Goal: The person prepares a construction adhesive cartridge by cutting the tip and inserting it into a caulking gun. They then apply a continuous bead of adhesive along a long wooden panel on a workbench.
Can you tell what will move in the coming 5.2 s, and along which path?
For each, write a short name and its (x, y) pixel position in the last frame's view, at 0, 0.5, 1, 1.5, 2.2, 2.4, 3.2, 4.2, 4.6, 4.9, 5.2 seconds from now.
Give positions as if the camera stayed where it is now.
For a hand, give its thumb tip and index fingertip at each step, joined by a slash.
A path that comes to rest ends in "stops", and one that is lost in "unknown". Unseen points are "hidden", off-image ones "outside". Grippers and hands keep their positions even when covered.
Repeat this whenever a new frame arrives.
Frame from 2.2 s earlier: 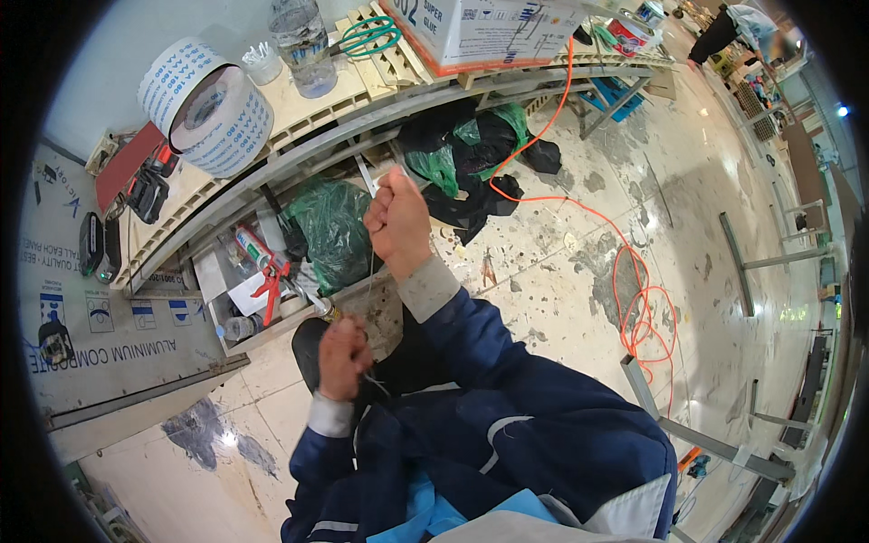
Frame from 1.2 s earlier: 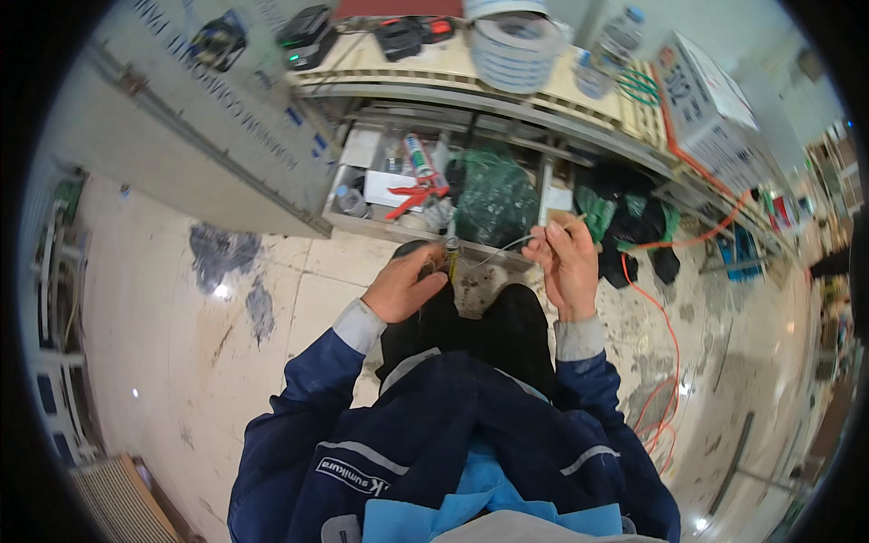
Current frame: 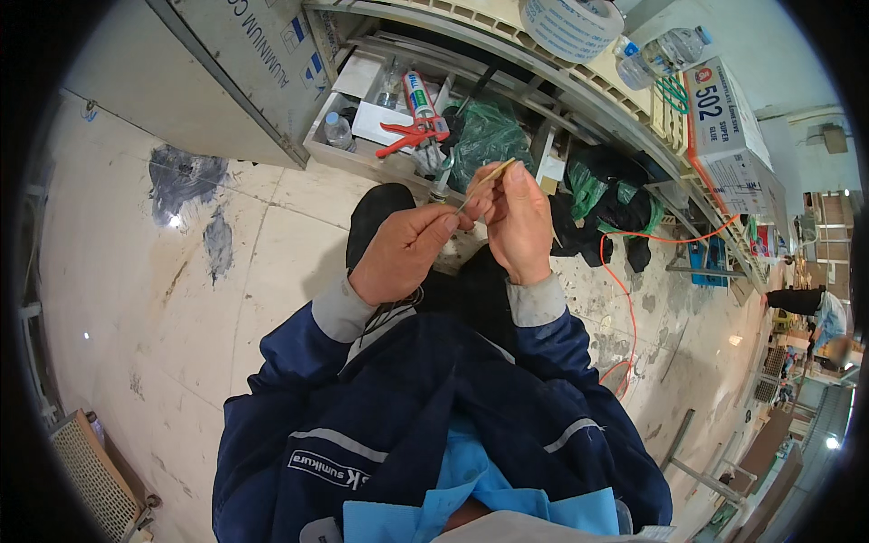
thin metal wire: (464, 205) (508, 225) (542, 238) (588, 294) (547, 257) (560, 266) (551, 267) (517, 258) (503, 249) (496, 244) (499, 234)
gold construction adhesive cartridge: (436, 212) (436, 212) (436, 212) (431, 211) (488, 197) (504, 187) (489, 157) (463, 137) (450, 127) (445, 124) (437, 117)
left hand: (454, 222)/(462, 229) (494, 231)/(500, 240) (539, 216)/(543, 227) (414, 205)/(440, 221) (492, 182)/(493, 188) (515, 174)/(515, 181) (510, 152)/(507, 156) (493, 146)/(479, 136) (477, 136)/(461, 126) (470, 133)/(461, 128) (470, 127)/(452, 114)
right hand: (520, 164)/(482, 176) (554, 181)/(519, 193) (553, 194)/(537, 191) (597, 250)/(581, 261) (553, 285)/(554, 263) (564, 295)/(569, 272) (561, 299)/(559, 278) (524, 285)/(524, 267) (513, 271)/(513, 248) (507, 269)/(506, 247) (509, 255)/(508, 232)

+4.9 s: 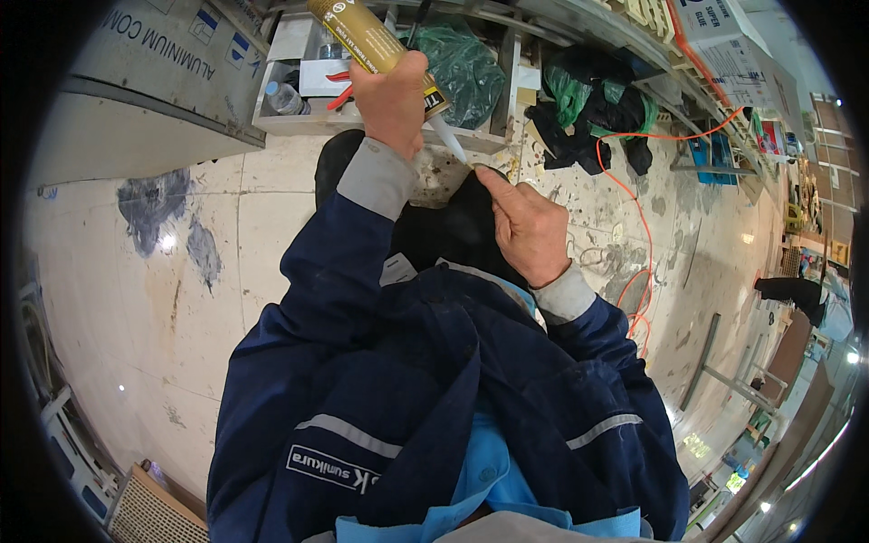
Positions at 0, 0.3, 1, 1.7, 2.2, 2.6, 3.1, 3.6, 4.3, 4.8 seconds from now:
thin metal wire: (474, 168) (474, 156) (471, 152) (467, 150) (460, 150) (460, 145) (457, 141) (487, 213) (445, 141) (432, 139)
gold construction adhesive cartridge: (380, 52) (368, 46) (363, 37) (355, 38) (347, 37) (341, 36) (340, 33) (328, 40) (319, 25) (333, 43)
left hand: (411, 53)/(401, 51) (409, 46)/(387, 40) (394, 32)/(391, 31) (388, 30)/(386, 33) (388, 31)/(363, 27) (374, 27)/(372, 30) (372, 22)/(369, 24) (351, 20)/(352, 24) (341, 2)/(337, 5) (359, 30)/(359, 33)
right hand: (493, 194)/(486, 169) (491, 178)/(484, 152) (480, 167)/(469, 150) (474, 162)/(469, 148) (465, 159)/(460, 149) (465, 156)/(455, 153) (463, 148)/(456, 146) (462, 129)/(443, 140) (450, 151)/(457, 184) (426, 153)/(442, 166)

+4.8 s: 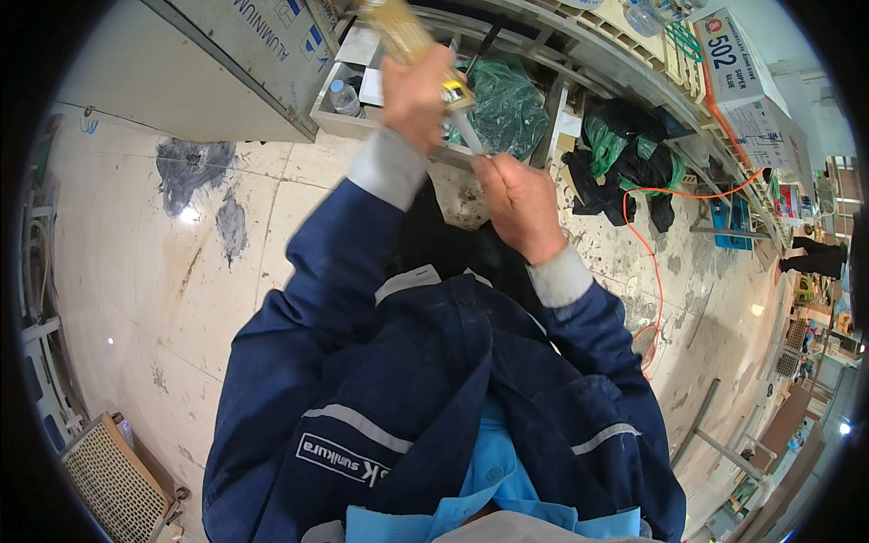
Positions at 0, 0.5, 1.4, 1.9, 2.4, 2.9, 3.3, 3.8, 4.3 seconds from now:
thin metal wire: (486, 157) (488, 163) (474, 176) (473, 169) (595, 226) (568, 193) (538, 151) hidden hidden
gold construction adhesive cartridge: (420, 54) (382, 47) (391, 70) (398, 70) (298, 81) (307, 178) (314, 218) (447, 188) (488, 154)
left hand: (442, 49)/(439, 52) (409, 40)/(407, 43) (409, 66)/(409, 70) (409, 63)/(408, 68) (304, 64)/(312, 65) (280, 175)/(306, 156) (276, 232)/(299, 199) (413, 146)/(455, 166) (478, 112)/(495, 130)
right hand: (481, 168)/(490, 184) (491, 171)/(488, 195) (477, 189)/(484, 202) (484, 183)/(497, 190) (594, 227)/(584, 243) (573, 160)/(565, 159) (545, 106)/(542, 110) (466, 216)/(479, 153) (501, 219)/(506, 200)

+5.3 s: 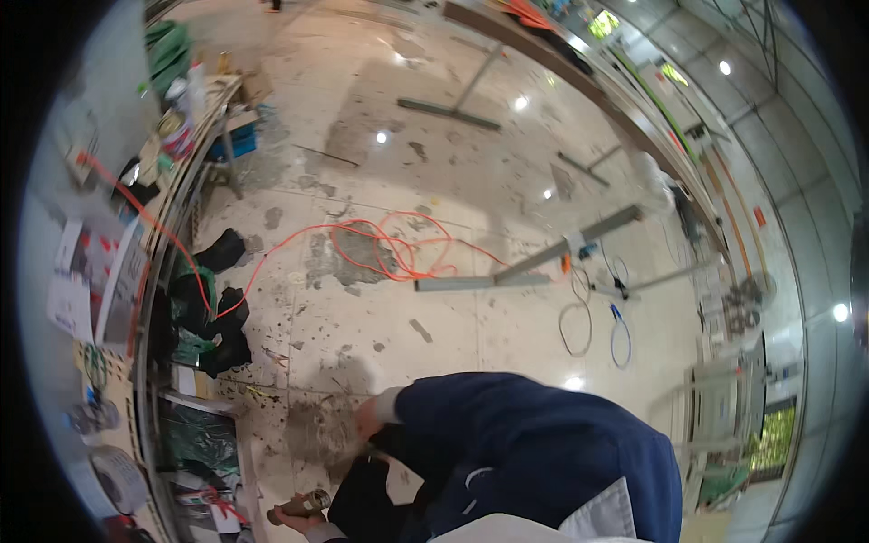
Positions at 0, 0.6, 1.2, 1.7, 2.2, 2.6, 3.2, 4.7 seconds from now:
gold construction adhesive cartridge: (299, 508) outside (320, 232) outside outside outside outside (655, 18)
orange caulking gun: (527, 14) (527, 14) (532, 24) (569, 7) (621, 27) (614, 49) (606, 50) (639, 82)
left hand: (269, 501)/(278, 495) outside (297, 206)/(312, 208) (538, 4)/outside outside outside outside (661, 0)/outside
right hand: (351, 440)/(350, 432) (552, 259)/(544, 266) (546, 51)/(541, 46) (578, 29)/(569, 31) (630, 59)/(614, 50) (624, 92)/(608, 77) (615, 99)/(603, 80) (586, 118)/(580, 135)

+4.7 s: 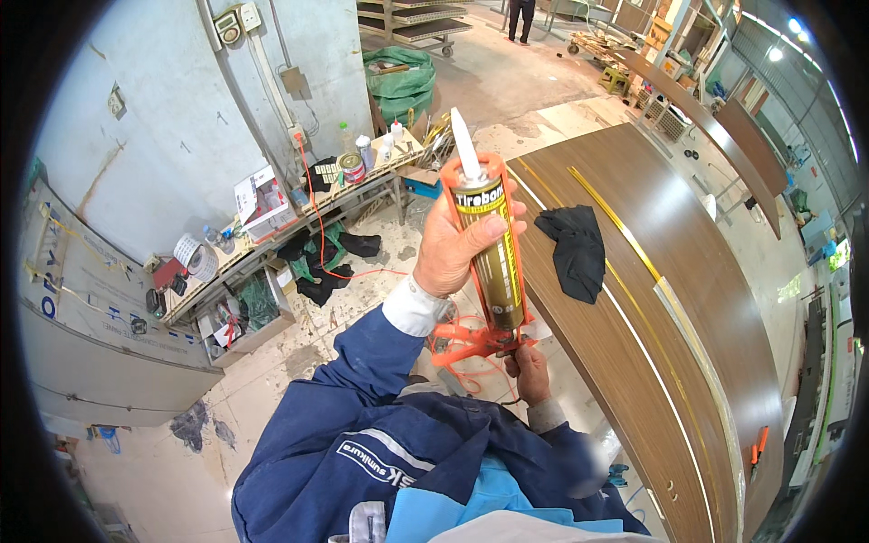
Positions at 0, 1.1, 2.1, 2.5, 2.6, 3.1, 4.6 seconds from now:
gold construction adhesive cartridge: (490, 251) (436, 233) (400, 167) (407, 168) (409, 166) (395, 170) (524, 259)
orange caulking gun: (500, 330) (483, 321) (465, 223) (476, 203) (480, 201) (473, 220) (583, 349)
left hand: (501, 222)/(490, 171) (447, 208)/(454, 213) (384, 132)/(403, 141) (380, 137)/(403, 141) (382, 135)/(407, 139) (376, 140)/(404, 153) (525, 241)/(531, 227)
right hand: (521, 344)/(503, 353) (506, 362)/(510, 344) (623, 394)/(597, 367) (773, 477)/(784, 385) (794, 468)/(803, 378) (615, 332)/(617, 326) (561, 371)/(545, 345)

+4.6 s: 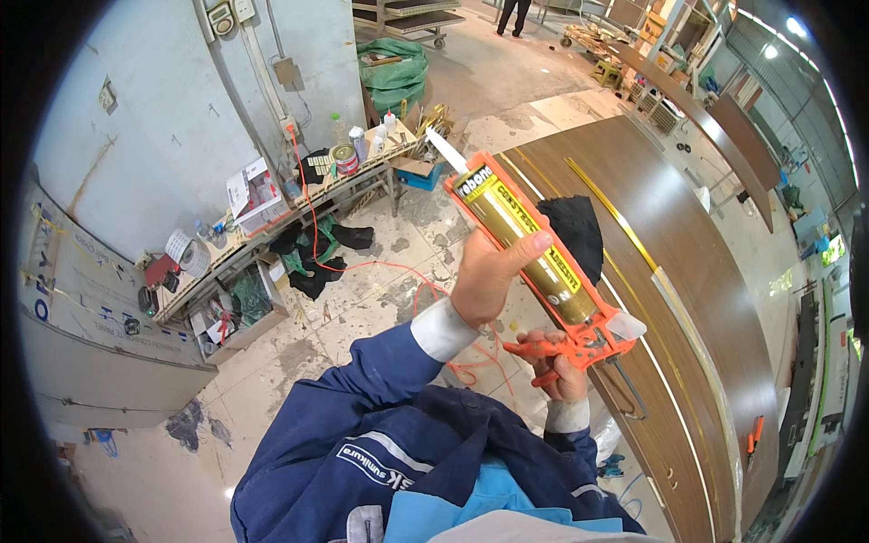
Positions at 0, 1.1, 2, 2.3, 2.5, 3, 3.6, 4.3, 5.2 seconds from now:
gold construction adhesive cartridge: (527, 247) (522, 261) (478, 245) (480, 241) (457, 221) (416, 202) (480, 259) (471, 260) (672, 307)
orange caulking gun: (587, 337) (530, 355) (487, 335) (482, 328) (494, 317) (457, 294) (480, 350) (479, 355) (697, 396)
black cloth: (577, 231) (577, 231) (577, 231) (577, 231) (577, 231) (577, 231) (577, 231) (577, 231) (558, 237)
left hand: (530, 229)/(534, 216) (493, 220)/(500, 194) (458, 194)/(470, 173) (459, 194)/(466, 164) (440, 175)/(462, 175) (403, 159)/(429, 160) (457, 206)/(465, 172) (453, 213)/(465, 179) (553, 243)/(558, 227)
right hand: (564, 360)/(548, 334) (534, 403)/(525, 379) (504, 387)/(477, 390) (493, 377)/(470, 375) (467, 351)/(459, 329) (410, 307)/(405, 299) (506, 393)/(475, 396) (487, 403)/(467, 392) (674, 420)/(668, 401)

